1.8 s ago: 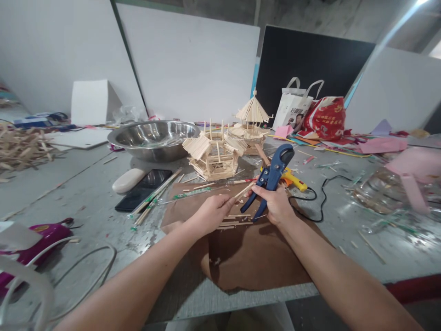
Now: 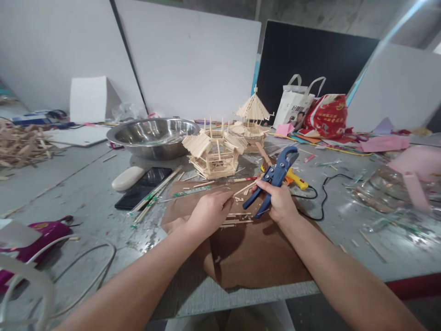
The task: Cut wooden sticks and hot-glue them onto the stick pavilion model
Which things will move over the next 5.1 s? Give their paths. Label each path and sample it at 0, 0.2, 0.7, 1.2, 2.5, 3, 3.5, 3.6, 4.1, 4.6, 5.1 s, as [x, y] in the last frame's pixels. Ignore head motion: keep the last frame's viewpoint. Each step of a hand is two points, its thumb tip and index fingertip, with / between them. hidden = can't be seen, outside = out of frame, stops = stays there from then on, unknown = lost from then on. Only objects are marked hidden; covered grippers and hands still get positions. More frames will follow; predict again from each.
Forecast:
blue cutting pliers: [275, 177] [275, 177] [272, 175] [251, 181] [238, 191] stops
long wooden stick: [245, 188] [244, 188] [235, 178] [223, 172] [238, 175] stops
thin wooden stick: [246, 188] [246, 187] [250, 197] [244, 217] stops
left hand: [232, 199]/[236, 200] [232, 199]/[236, 199] [221, 191]/[223, 197] [217, 185]/[213, 197] [228, 190]/[224, 199] [228, 189]/[225, 201] [228, 189]/[228, 198] stops
right hand: [257, 181]/[262, 178] [258, 181]/[262, 178] [256, 184]/[259, 181] [247, 198]/[250, 193] [251, 207]/[244, 190] [249, 206]/[245, 193] [247, 205]/[245, 192] [248, 205]/[245, 191] [249, 208]/[242, 190] [247, 208]/[244, 196] [247, 206]/[245, 192]

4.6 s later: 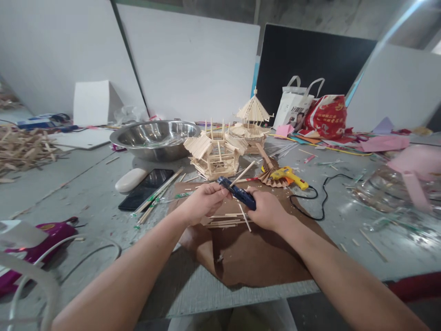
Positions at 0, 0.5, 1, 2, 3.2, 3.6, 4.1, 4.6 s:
blue cutting pliers: [239, 192] [240, 190] [240, 190] [239, 194] [241, 197] [244, 192] [251, 194] [249, 190]
long wooden stick: [240, 176] [240, 175] [241, 174] [241, 177] [243, 183] [241, 175] [240, 184] [239, 194]
right hand: [249, 208]/[245, 197] [248, 206]/[246, 192] [251, 207]/[241, 189] [248, 209]/[242, 197] [254, 213]/[236, 190] [256, 208]/[241, 186] [247, 203]/[256, 184] [245, 194]/[245, 190]

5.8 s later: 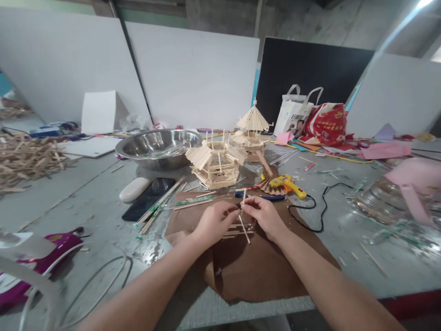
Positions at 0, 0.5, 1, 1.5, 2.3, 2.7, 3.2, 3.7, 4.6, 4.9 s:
yellow hot glue gun: [286, 184] [286, 184] [286, 184] [284, 184] [284, 177] [276, 161] [247, 144] [237, 147] stops
long wooden stick: [243, 200] [225, 177] [217, 164] [218, 163] [218, 162] [216, 162] stops
left hand: [237, 211]/[239, 213] [229, 187]/[228, 196] [219, 171]/[219, 179] [220, 169]/[221, 177] [220, 169]/[219, 178] [219, 172]/[219, 178] stops
right hand: [241, 207]/[242, 207] [251, 196]/[249, 195] [294, 190]/[294, 188] [293, 194]/[298, 193] [286, 183]/[286, 182] [278, 169]/[272, 168] [241, 155]/[243, 156] [232, 157]/[239, 160] unknown

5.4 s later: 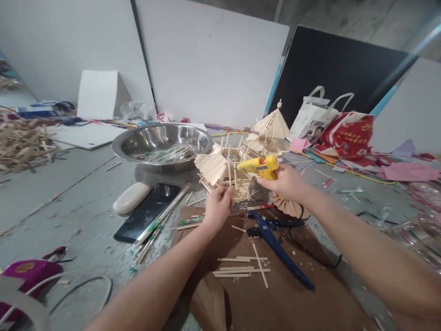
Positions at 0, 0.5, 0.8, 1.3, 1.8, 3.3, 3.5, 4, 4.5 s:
yellow hot glue gun: [262, 166] [259, 175] [260, 175] [266, 170] [262, 164] [277, 164] [281, 167] [286, 173] [286, 172]
short wooden stick: [234, 259] [234, 259] [234, 259] [234, 259] [234, 259] [234, 259] [234, 259] [234, 259] [241, 246]
left hand: [233, 189]/[232, 199] [232, 190]/[232, 201] [233, 189]/[232, 200] [236, 187]/[235, 197] [236, 187]/[236, 196] [229, 189]/[228, 201] [227, 206]/[225, 212] [234, 252]/[233, 250] [230, 248]/[231, 251]
right hand: [259, 180]/[260, 181] [259, 188]/[257, 184] [259, 188]/[257, 184] [262, 183]/[264, 182] [256, 176]/[260, 179] [270, 178]/[269, 179] [274, 181]/[271, 180] [280, 185]/[281, 189] [279, 186]/[278, 188]

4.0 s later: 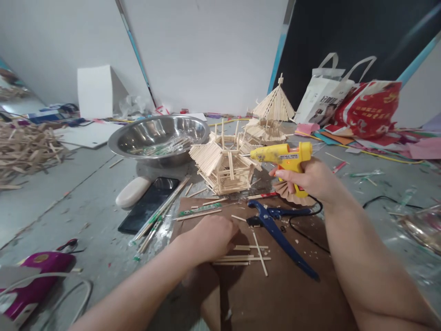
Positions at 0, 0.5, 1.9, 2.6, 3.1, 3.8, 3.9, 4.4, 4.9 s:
yellow hot glue gun: [285, 158] [284, 158] [253, 150] [255, 157] [257, 161] [258, 158] [259, 156] [256, 151] [254, 150]
short wooden stick: [238, 248] [238, 236] [226, 167] [222, 167] [223, 167] [226, 166] stops
left hand: [231, 242]/[232, 239] [227, 238]/[229, 241] [227, 179]/[227, 183] [227, 179]/[225, 184] [227, 180]/[226, 184] [229, 177]/[230, 183] stops
right hand: [277, 173]/[279, 177] [277, 173]/[276, 175] [248, 162]/[249, 161] unknown

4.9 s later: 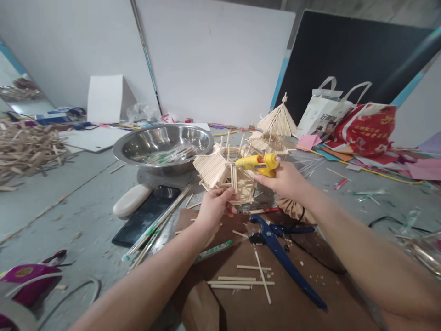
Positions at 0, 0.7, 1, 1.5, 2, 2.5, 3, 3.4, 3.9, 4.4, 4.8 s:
yellow hot glue gun: [260, 164] [258, 166] [258, 167] [266, 163] [281, 165] [280, 170] [283, 173] [305, 166] [295, 170] [275, 172] [269, 171]
short wooden stick: [254, 268] [254, 268] [254, 268] [254, 268] [254, 268] [254, 268] [254, 268] [254, 268] [256, 272] [243, 248] [246, 214]
left hand: [236, 188]/[236, 194] [237, 187]/[237, 191] [237, 188]/[237, 191] [233, 186]/[234, 193] [222, 197]/[217, 191] [224, 199]/[222, 187] [221, 193]/[221, 192] [238, 242]/[236, 247] [239, 269]/[246, 270] [224, 256]/[230, 261] [238, 225]/[239, 230]
right hand: [256, 176]/[255, 171] [254, 179]/[254, 176] [254, 180]/[254, 177] [259, 176]/[260, 176] [269, 171]/[266, 168] [268, 176]/[265, 173] [272, 180]/[267, 178] [291, 173]/[286, 174] [282, 182]/[280, 183] [267, 185]/[267, 177] [260, 182]/[261, 176]

